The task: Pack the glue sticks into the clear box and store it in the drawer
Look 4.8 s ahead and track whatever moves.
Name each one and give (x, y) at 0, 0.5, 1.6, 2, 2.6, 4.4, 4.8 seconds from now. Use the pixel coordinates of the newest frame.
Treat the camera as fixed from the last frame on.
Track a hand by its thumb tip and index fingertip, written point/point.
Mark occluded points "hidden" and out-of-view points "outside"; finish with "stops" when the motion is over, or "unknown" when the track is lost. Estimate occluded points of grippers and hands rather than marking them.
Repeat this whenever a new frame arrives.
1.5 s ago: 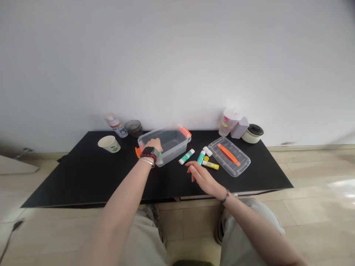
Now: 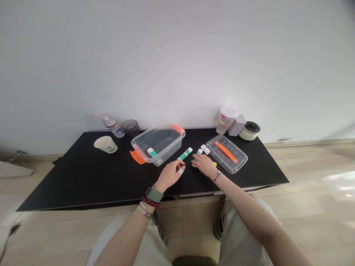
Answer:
green glue stick: (197, 157) (187, 162) (188, 167) (190, 167) (189, 172) stops
white glue cap: (207, 151) (207, 151) (203, 149) (201, 149) (196, 163) hidden (199, 162)
left hand: (185, 168)/(186, 167) (186, 158)/(188, 163) (192, 167)/(193, 162) (191, 165)/(196, 162) (193, 170)/(194, 176) (195, 174)/(195, 171) (194, 171)/(195, 169)
right hand: (195, 164)/(193, 164) (189, 176)/(181, 177) (210, 153)/(209, 152) (204, 147)/(199, 147) (196, 165)/(193, 159) (194, 160)/(196, 167) (192, 160)/(194, 165)

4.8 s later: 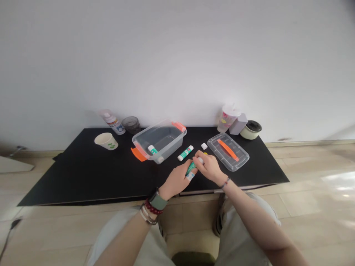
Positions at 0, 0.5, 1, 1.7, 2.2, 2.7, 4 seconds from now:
green glue stick: (191, 168) (188, 163) (173, 141) (162, 140) hidden hidden (157, 149)
green glue stick: (185, 153) (185, 153) (185, 153) (185, 153) (185, 153) (185, 153) (191, 162)
white glue cap: (200, 160) (192, 157) (174, 132) (161, 135) hidden hidden (154, 145)
left hand: (196, 169)/(196, 167) (191, 165)/(193, 166) (174, 144)/(172, 138) (165, 144)/(161, 134) (162, 149)/(158, 145) (165, 141)/(163, 135) (194, 162)/(192, 165)
right hand: (193, 158)/(195, 163) (193, 156)/(191, 156) (196, 154)/(193, 145) (198, 155)/(194, 149) (199, 154)/(195, 148) (202, 152)/(198, 147) (204, 146)/(201, 142)

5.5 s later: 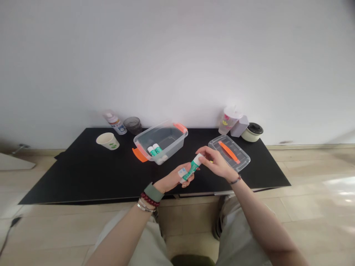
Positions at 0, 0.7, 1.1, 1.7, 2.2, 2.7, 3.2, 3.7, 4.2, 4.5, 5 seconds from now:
green glue stick: (191, 168) (193, 168) (194, 168) (194, 169) (195, 169) (194, 169) (195, 168) (194, 167) (165, 134) (164, 140) (164, 146)
white glue cap: (199, 159) hidden hidden hidden hidden hidden hidden (199, 160) (164, 127) (163, 136) hidden
left hand: (191, 164)/(199, 172) (196, 170)/(193, 175) (198, 172)/(194, 171) (199, 169)/(194, 176) (200, 172)/(193, 175) (197, 171)/(192, 174) (198, 171)/(195, 179) (197, 172)/(197, 160) (166, 135)/(165, 124) (167, 144)/(164, 135) (166, 147)/(162, 143)
right hand: (199, 158)/(197, 156) (196, 156)/(201, 164) (197, 155)/(200, 166) (198, 156)/(201, 164) (200, 157)/(200, 164) (198, 157)/(199, 164) (199, 157)/(202, 166) (195, 158)/(196, 158) (200, 157)/(199, 151) stops

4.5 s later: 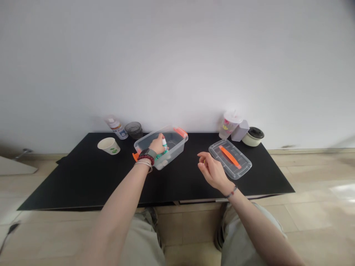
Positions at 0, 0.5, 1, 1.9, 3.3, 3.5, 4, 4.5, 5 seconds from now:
green glue stick: (165, 145) (165, 151) (164, 151) stops
yellow glue stick: hidden hidden (211, 168) (191, 168) (191, 169) (191, 169) (194, 172) stops
white glue cap: (164, 140) hidden hidden (160, 148) stops
yellow glue cap: hidden hidden (206, 161) (206, 161) (202, 164) (201, 165) (199, 167) hidden hidden
left hand: (168, 149)/(164, 140) (166, 151)/(162, 148) (170, 139)/(168, 134) (195, 170)/(194, 171) (194, 172)/(192, 168) (194, 172)/(194, 168) (197, 174)/(200, 179) (196, 174)/(195, 178) (199, 175)/(196, 180)
right hand: (199, 163)/(197, 157) (201, 161)/(199, 156) (213, 151)/(213, 151) (193, 176)/(195, 174) (201, 169)/(199, 162) (201, 168)/(199, 163) (200, 163)/(200, 167) (198, 159)/(202, 169) (200, 161)/(194, 159)

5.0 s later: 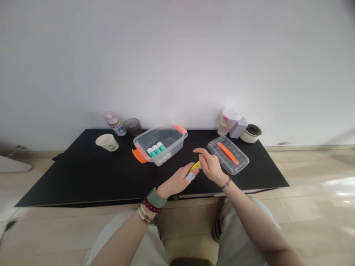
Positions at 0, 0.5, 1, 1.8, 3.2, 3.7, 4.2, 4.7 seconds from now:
green glue stick: (162, 149) (162, 149) (162, 149) (162, 149) hidden (188, 161) stops
yellow glue stick: (195, 168) (195, 170) (194, 169) (206, 149) hidden (187, 162) (195, 163) (195, 163)
white glue cap: (159, 145) (159, 145) (159, 145) hidden hidden (188, 155) stops
yellow glue cap: hidden hidden hidden (215, 144) hidden hidden (193, 157) (193, 157)
clear box with orange latches: (160, 144) (160, 144) (160, 144) (161, 144) (190, 156) stops
clear lid with orange handle: (228, 154) (228, 154) (228, 154) (228, 154) (228, 154) (228, 154) (230, 154) (239, 151)
left hand: (199, 170)/(196, 176) (199, 170)/(196, 178) (198, 171)/(196, 176) (168, 155)/(166, 145) (177, 170)/(185, 172) (185, 171)/(187, 159) (170, 156)/(168, 145) (166, 154)/(167, 146)
right hand: (200, 156)/(193, 155) (200, 159)/(194, 156) (199, 158)/(194, 156) (211, 143)/(210, 142) unknown

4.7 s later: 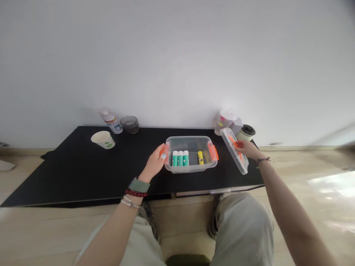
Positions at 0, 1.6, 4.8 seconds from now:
clear lid with orange handle: (235, 150) (189, 151) (191, 147)
right hand: (232, 149)/(233, 145) (192, 151)/(188, 149) (210, 147)/(210, 140)

